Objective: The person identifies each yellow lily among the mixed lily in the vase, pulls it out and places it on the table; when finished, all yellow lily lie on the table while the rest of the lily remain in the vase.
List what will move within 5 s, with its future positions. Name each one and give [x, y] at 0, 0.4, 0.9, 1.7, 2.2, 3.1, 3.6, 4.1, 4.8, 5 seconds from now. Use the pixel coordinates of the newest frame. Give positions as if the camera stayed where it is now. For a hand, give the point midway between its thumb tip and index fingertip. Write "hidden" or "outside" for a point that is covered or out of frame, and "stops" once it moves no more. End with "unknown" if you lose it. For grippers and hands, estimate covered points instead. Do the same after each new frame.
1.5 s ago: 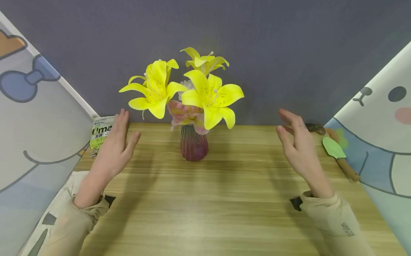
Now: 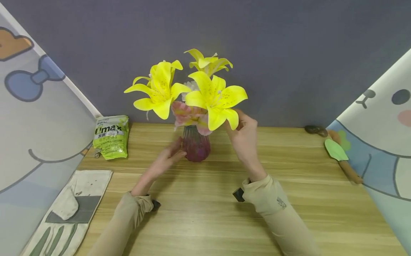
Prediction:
yellow lily: [216, 103] [216, 103] [215, 101] [231, 96] [243, 89] [269, 82] [283, 78] [297, 81] [307, 82] [307, 80]
right hand: [222, 115] [216, 116] [211, 112] [220, 105] [227, 98] [246, 92] [259, 88] [270, 88] [278, 87] [279, 86]

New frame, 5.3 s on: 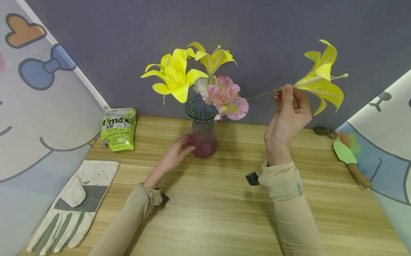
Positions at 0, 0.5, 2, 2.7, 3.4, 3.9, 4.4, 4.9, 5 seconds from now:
yellow lily: [320, 79] [326, 80] [363, 81] [380, 88] [293, 85] [248, 111] [235, 130] stops
right hand: [289, 84] [293, 84] [329, 85] [349, 88] [285, 100] [244, 128] [235, 136] stops

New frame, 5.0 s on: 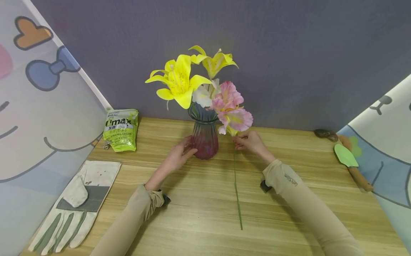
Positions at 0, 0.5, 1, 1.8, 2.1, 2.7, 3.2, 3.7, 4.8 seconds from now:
yellow lily: [179, 84] [179, 84] [179, 84] [179, 84] [179, 84] [179, 84] [179, 84] [179, 87] [203, 90]
right hand: [234, 141] [247, 123] [260, 101] [205, 119] [192, 118] [189, 105] [187, 99] [187, 100] [202, 105]

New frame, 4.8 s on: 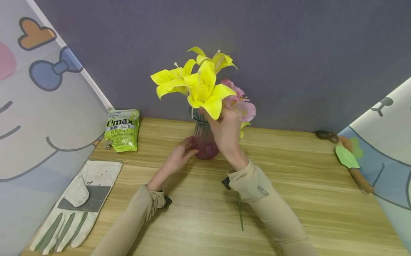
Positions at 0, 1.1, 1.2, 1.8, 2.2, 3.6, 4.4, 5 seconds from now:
yellow lily: [204, 90] [251, 86] [257, 85] [276, 89] [291, 88] [362, 83] [378, 79] [299, 90]
right hand: [203, 106] [234, 101] [236, 101] [249, 98] [262, 96] [325, 88] [347, 86] [294, 105]

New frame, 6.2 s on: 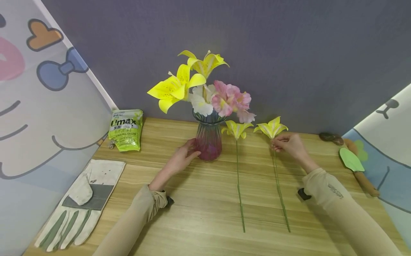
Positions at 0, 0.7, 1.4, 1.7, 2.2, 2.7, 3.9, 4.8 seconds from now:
yellow lily: [272, 129] [271, 132] [276, 136] stops
yellow lily: [175, 87] [175, 87] [175, 87] [175, 87] [175, 87] [175, 87] [176, 88] [197, 89]
right hand: [275, 142] [277, 143] [272, 113] [247, 109] [204, 109] [192, 103] [188, 103] [205, 108]

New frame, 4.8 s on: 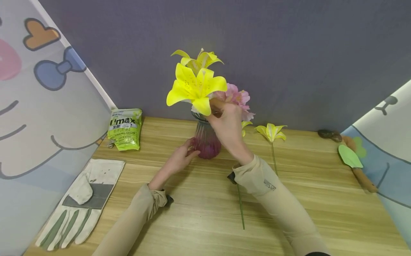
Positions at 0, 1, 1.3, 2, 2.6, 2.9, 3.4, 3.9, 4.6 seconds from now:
yellow lily: [195, 87] [234, 86] [245, 85] [267, 81] [281, 82] [289, 83] [309, 77] [332, 75] [380, 74]
right hand: [202, 106] [224, 105] [231, 102] [245, 96] [255, 94] [259, 92] [276, 87] [296, 81] [340, 79]

